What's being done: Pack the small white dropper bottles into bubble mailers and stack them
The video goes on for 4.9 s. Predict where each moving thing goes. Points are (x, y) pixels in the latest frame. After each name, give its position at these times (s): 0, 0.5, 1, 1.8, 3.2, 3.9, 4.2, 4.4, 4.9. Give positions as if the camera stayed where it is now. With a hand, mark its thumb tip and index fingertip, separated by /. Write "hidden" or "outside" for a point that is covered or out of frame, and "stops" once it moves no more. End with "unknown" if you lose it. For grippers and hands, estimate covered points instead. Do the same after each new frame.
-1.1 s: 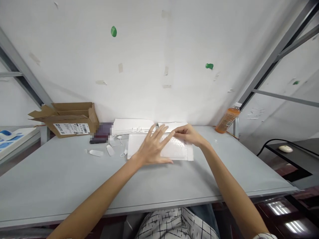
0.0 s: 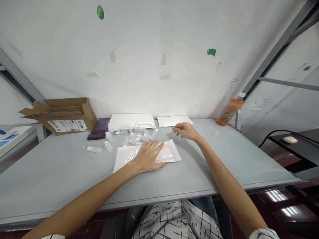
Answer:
small white dropper bottle: (155, 133) (152, 133) (163, 128) (171, 142) hidden hidden hidden hidden hidden
left hand: (166, 162)/(164, 145) (164, 164)/(162, 145) (164, 161)/(162, 146) (164, 154)/(162, 143) stops
right hand: (172, 130)/(173, 133) (155, 132)/(152, 132) (166, 130)/(164, 128) (173, 144)/(171, 143) (169, 147)/(165, 147) (169, 147)/(166, 146) (168, 149)/(166, 149) (167, 149)/(165, 149) (170, 150)/(168, 148)

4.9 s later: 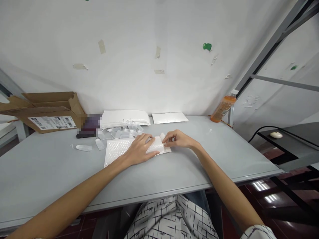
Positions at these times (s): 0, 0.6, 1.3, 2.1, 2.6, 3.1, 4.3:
small white dropper bottle: hidden hidden hidden (144, 131) (157, 120) (167, 124) (162, 132)
left hand: (158, 151)/(157, 141) (158, 151)/(157, 141) (154, 148)/(156, 140) (161, 158)/(159, 143) (160, 155)/(158, 143) (156, 145)/(154, 135) (156, 145)/(156, 134)
right hand: (165, 146)/(163, 144) (164, 143)/(164, 145) (162, 142)/(162, 142) (144, 135)/(146, 134) (156, 128)/(153, 121) (165, 127)/(166, 120) (161, 136)/(159, 136)

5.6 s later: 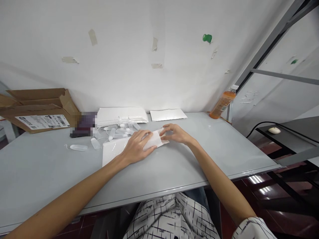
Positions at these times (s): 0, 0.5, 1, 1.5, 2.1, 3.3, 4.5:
left hand: (155, 145)/(154, 135) (155, 145)/(154, 135) (157, 150)/(155, 137) (157, 149)/(155, 137) (157, 150)/(156, 137) (158, 149)/(155, 133) (147, 144)/(149, 129)
right hand: (162, 139)/(159, 137) (160, 142)/(155, 140) (163, 136)/(163, 139) (159, 134)/(164, 139) (162, 142)/(170, 139) (161, 135)/(161, 138) (160, 133)/(159, 134)

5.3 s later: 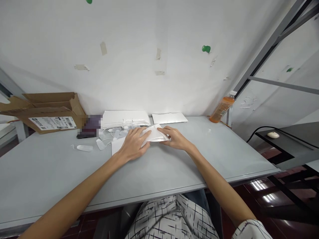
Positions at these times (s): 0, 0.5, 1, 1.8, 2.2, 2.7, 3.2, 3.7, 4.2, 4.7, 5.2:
white bubble mailer: (141, 139) (154, 124) (161, 120) (167, 115) stops
white bubble mailer: (126, 116) (126, 116) (126, 116) (126, 116) (126, 116) (126, 116) (126, 116) (124, 116) (125, 98) (150, 118) (143, 154)
small white dropper bottle: hidden (141, 144) (153, 159) (156, 150) (155, 148) (153, 140) stops
left hand: (148, 141)/(152, 132) (130, 121)/(132, 115) (161, 166)/(164, 147) (156, 152)/(158, 146) (153, 149)/(155, 147) (145, 141)/(151, 137) (143, 135)/(145, 135) (139, 132)/(138, 135) (141, 132)/(143, 133) (152, 143)/(155, 131) (166, 168)/(165, 142)
right hand: (162, 141)/(155, 130) (179, 117)/(177, 120) unknown

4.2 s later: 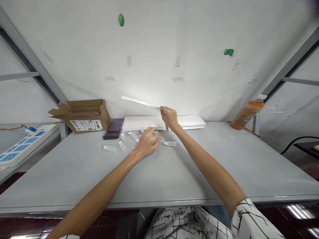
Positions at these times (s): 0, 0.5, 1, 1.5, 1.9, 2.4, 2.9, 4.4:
white bubble mailer: (145, 104) (173, 124) (166, 160) (159, 159) (159, 159) (154, 153) stops
small white dropper bottle: (170, 143) (170, 143) (171, 144) (172, 144) (169, 142) (182, 134) (180, 143) hidden
left hand: (159, 137)/(160, 138) (172, 149)/(176, 137) (185, 176)/(184, 149) (181, 172)/(176, 149) (183, 173)/(175, 151) (174, 157)/(168, 141) stops
right hand: (163, 111)/(160, 110) (186, 127)/(182, 123) (177, 149)/(188, 152) (171, 145)/(171, 143) (172, 143)/(168, 141) (182, 135)/(181, 128) (182, 145)/(182, 144) (177, 147)/(175, 147)

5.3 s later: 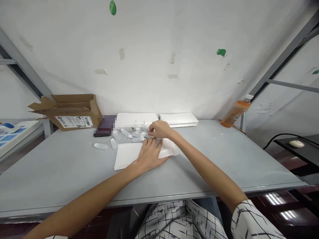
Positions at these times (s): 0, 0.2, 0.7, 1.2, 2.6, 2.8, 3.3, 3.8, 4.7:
white bubble mailer: (147, 153) (146, 153) (146, 153) (145, 150) (145, 151) (144, 151) (144, 150) (144, 150) (160, 132)
small white dropper bottle: (149, 133) (145, 134) (157, 119) (175, 135) hidden hidden hidden hidden hidden
left hand: (168, 155)/(162, 141) (168, 156)/(161, 141) (168, 155)/(162, 140) (165, 151)/(161, 139) (165, 151)/(161, 139) (166, 151)/(162, 140) (165, 148)/(163, 140) (169, 157)/(165, 140) (156, 141)/(158, 124)
right hand: (151, 133)/(152, 135) (145, 136)/(146, 135) (157, 122)/(154, 119) (175, 134)/(177, 132) (172, 146)/(169, 145) (172, 145)/(171, 145) (170, 144)/(173, 146) (168, 143)/(170, 143) (185, 124)/(186, 129)

